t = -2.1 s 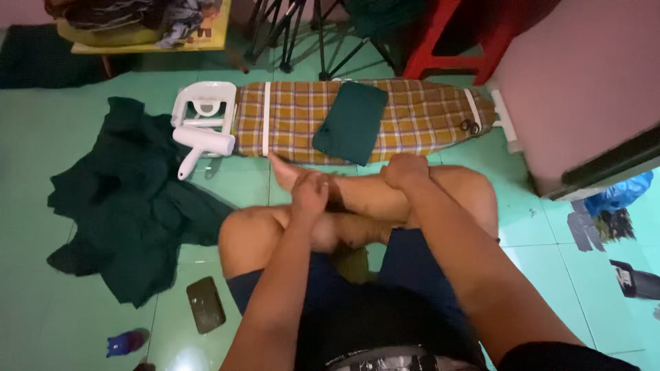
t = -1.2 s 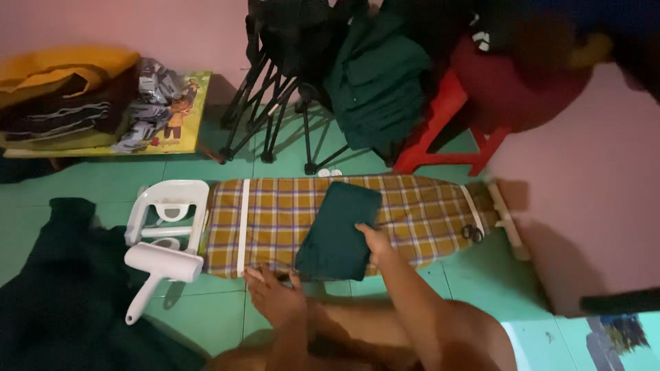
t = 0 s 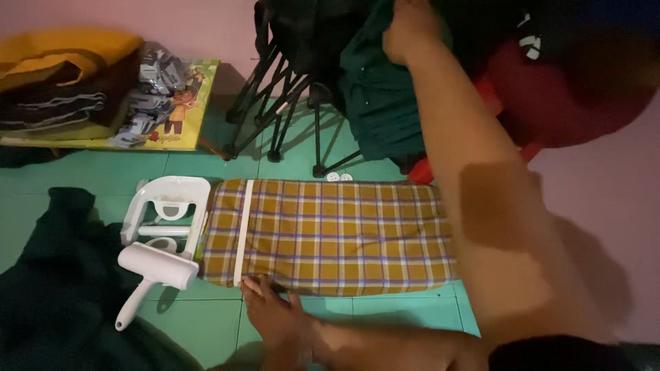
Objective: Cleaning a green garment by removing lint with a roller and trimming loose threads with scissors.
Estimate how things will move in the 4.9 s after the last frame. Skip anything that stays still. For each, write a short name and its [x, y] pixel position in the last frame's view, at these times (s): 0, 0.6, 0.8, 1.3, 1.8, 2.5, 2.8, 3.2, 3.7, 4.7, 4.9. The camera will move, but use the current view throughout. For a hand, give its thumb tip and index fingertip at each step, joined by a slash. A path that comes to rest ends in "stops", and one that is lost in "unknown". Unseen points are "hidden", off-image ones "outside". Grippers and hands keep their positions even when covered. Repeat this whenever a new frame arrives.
folded dark green garment: [386, 57] [378, 86] [378, 86] [378, 86] hidden hidden hidden hidden hidden hidden hidden
white lint roller: [156, 270] [156, 270] [156, 270] [156, 270] [156, 270] [156, 270] [156, 270] [156, 270] [159, 261] [279, 202] [265, 206]
left hand: [290, 296]/[261, 275] [295, 297]/[262, 276] [287, 298]/[257, 276] [289, 297]/[259, 277] [292, 300]/[257, 281] [287, 295]/[252, 275] [286, 290]/[256, 275] [167, 285]/[122, 273] [156, 307]/[139, 304] [264, 262]/[257, 261] [246, 256]/[232, 231]
right hand: [389, 33]/[396, 2] [350, 61]/[369, 40] [366, 66]/[384, 40] [364, 104]/[372, 69] [396, 254]/[382, 234] [367, 250]/[383, 228] [413, 250]/[431, 238] [431, 296]/[438, 267] [424, 293]/[432, 269] [299, 212]/[296, 218] [284, 206]/[284, 208]

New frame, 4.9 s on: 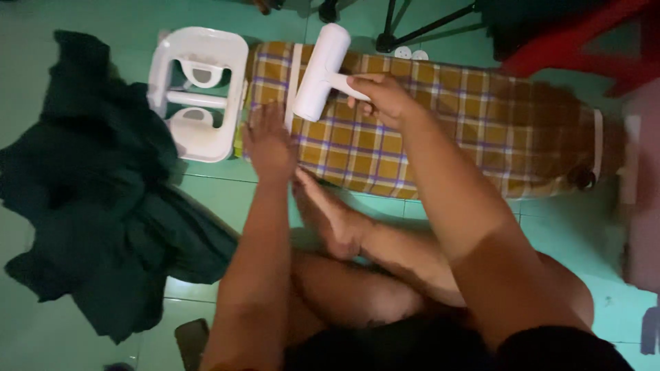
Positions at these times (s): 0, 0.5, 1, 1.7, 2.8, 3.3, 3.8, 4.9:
white lint roller: [324, 75] [310, 86] [472, 105] [368, 130] [604, 137] [593, 147] stops
dark green shorts: [108, 144] [108, 144] [108, 144] [108, 144] [108, 144] [108, 144] [108, 144] [120, 159]
left hand: [295, 137]/[280, 104] [291, 135]/[283, 104] [286, 127]/[281, 103] [290, 129]/[288, 101] [292, 129]/[284, 106] [288, 143]/[280, 114] [147, 205]/[127, 198] [165, 207]/[126, 199]
right hand: [348, 78]/[343, 82] [330, 77]/[332, 84] [499, 92]/[507, 96] [392, 116]/[391, 112] [569, 151]/[583, 152] [379, 174]/[405, 139] [380, 176]/[396, 138] [364, 173]/[393, 131]

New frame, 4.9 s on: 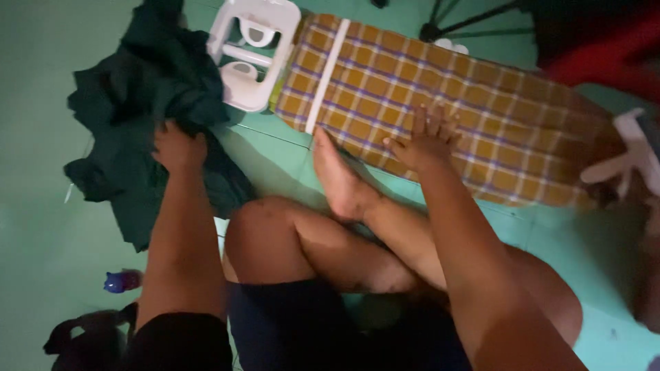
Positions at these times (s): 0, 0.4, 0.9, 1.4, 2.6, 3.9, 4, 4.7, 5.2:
dark green shorts: [173, 88] [177, 84] [168, 72] [177, 76] [394, 137] [421, 169] [427, 169] [431, 202] [409, 260]
left hand: [201, 136]/[171, 121] [200, 122]/[173, 116] [190, 94]/[167, 82] [203, 85]/[202, 88] [392, 162]/[388, 128] [373, 204]/[369, 196] [377, 207]/[375, 199] [382, 219]/[385, 214] [413, 267]/[418, 234]
right hand: [386, 138]/[423, 104] [384, 128]/[420, 95] [383, 128]/[418, 94] [383, 126]/[418, 91] [462, 146]/[471, 148] [408, 208]/[412, 204] [408, 196]/[408, 195] [509, 168]/[517, 164] [419, 274]/[413, 259]

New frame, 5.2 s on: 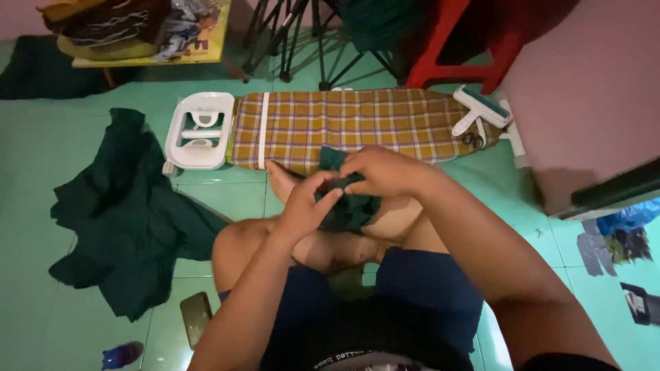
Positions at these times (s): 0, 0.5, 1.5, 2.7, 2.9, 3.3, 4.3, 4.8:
dark green shorts: [346, 198] [360, 111] [336, 155] [340, 144] [338, 149] [338, 155] [344, 126] [348, 115]
left hand: [345, 192]/[339, 170] [281, 88]/[283, 60] [331, 200]/[331, 197] [302, 178]/[310, 175] [299, 181]/[305, 184] [322, 201]/[320, 210] [335, 138]/[337, 133] [333, 138]/[334, 137]
right hand: [347, 189]/[341, 184] [455, 63]/[441, 40] [369, 176]/[367, 169] [386, 159]/[382, 161] [384, 166]/[381, 165] [380, 180]/[375, 179] [350, 138]/[342, 135] [341, 139]/[339, 136]

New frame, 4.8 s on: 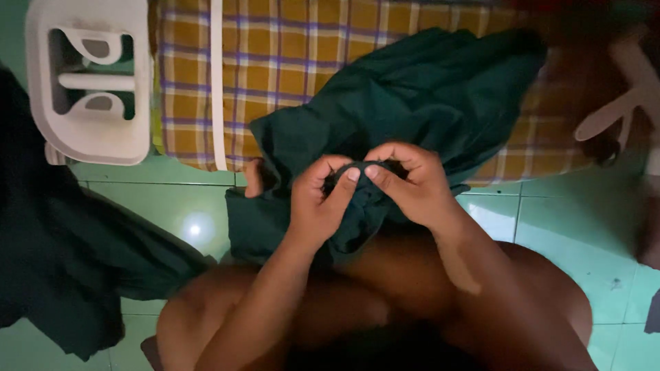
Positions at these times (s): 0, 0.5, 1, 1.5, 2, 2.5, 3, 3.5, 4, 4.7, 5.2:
dark green shorts: [392, 118] [379, 120] [371, 122] [369, 122] [369, 124] [367, 127] [368, 128] [369, 130] [376, 130] [377, 141] [377, 151]
black-handled scissors: [601, 148] [601, 148] [601, 148] [601, 148] [601, 148] [601, 148] [601, 148] [601, 148] [601, 148] [601, 148] [560, 154]
left hand: [355, 172]/[357, 168] [358, 175]/[357, 170] [362, 174]/[361, 167] [358, 173]/[357, 165] [360, 175]/[362, 172] [359, 178]/[360, 174] [358, 177]/[357, 180] [354, 174]/[354, 180] [360, 183]/[361, 175] [354, 172]/[355, 175] [342, 162]/[345, 163]
right hand: [369, 172]/[366, 162] [366, 170]/[366, 161] [364, 172]/[364, 168] [382, 151]/[379, 148] [367, 163]/[369, 162] [378, 151]/[377, 155] [372, 161]/[372, 166] [372, 171]/[354, 153] [361, 171]/[361, 171] [510, 113]/[511, 112] [588, 129]/[623, 139]

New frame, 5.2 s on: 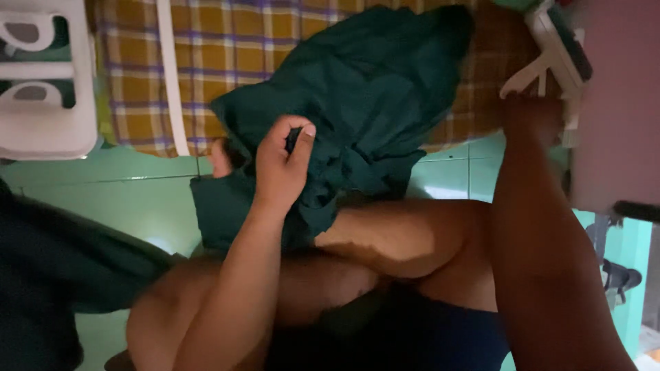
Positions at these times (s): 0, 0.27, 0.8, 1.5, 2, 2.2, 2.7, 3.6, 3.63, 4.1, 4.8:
dark green shorts: [340, 113] [334, 114] [326, 118] [327, 95] [323, 88] [320, 84] [318, 88] [318, 92] [319, 92] [318, 84] [312, 87]
black-handled scissors: [492, 117] [481, 122] [453, 126] [375, 80] [379, 84] [369, 87] [339, 128] [318, 151] [318, 150] [316, 138] [337, 117]
left hand: [308, 126]/[311, 128] [301, 120]/[308, 121] [289, 119]/[292, 117] [285, 117]/[291, 118] [288, 114]/[295, 119] [287, 112]/[295, 118] [276, 108]/[284, 114] [269, 105]/[276, 109] [270, 105]/[277, 110] [286, 111]/[292, 116] [244, 106]/[234, 103]
right hand: [512, 95]/[539, 102] [494, 124]/[496, 125] [445, 122]/[449, 119] [365, 93]/[357, 78] [352, 111]/[358, 58] [354, 107]/[336, 77] [332, 161]/[316, 142] [322, 168]/[309, 171] [321, 166]/[308, 170] [320, 157]/[305, 158] [337, 137]/[319, 134]

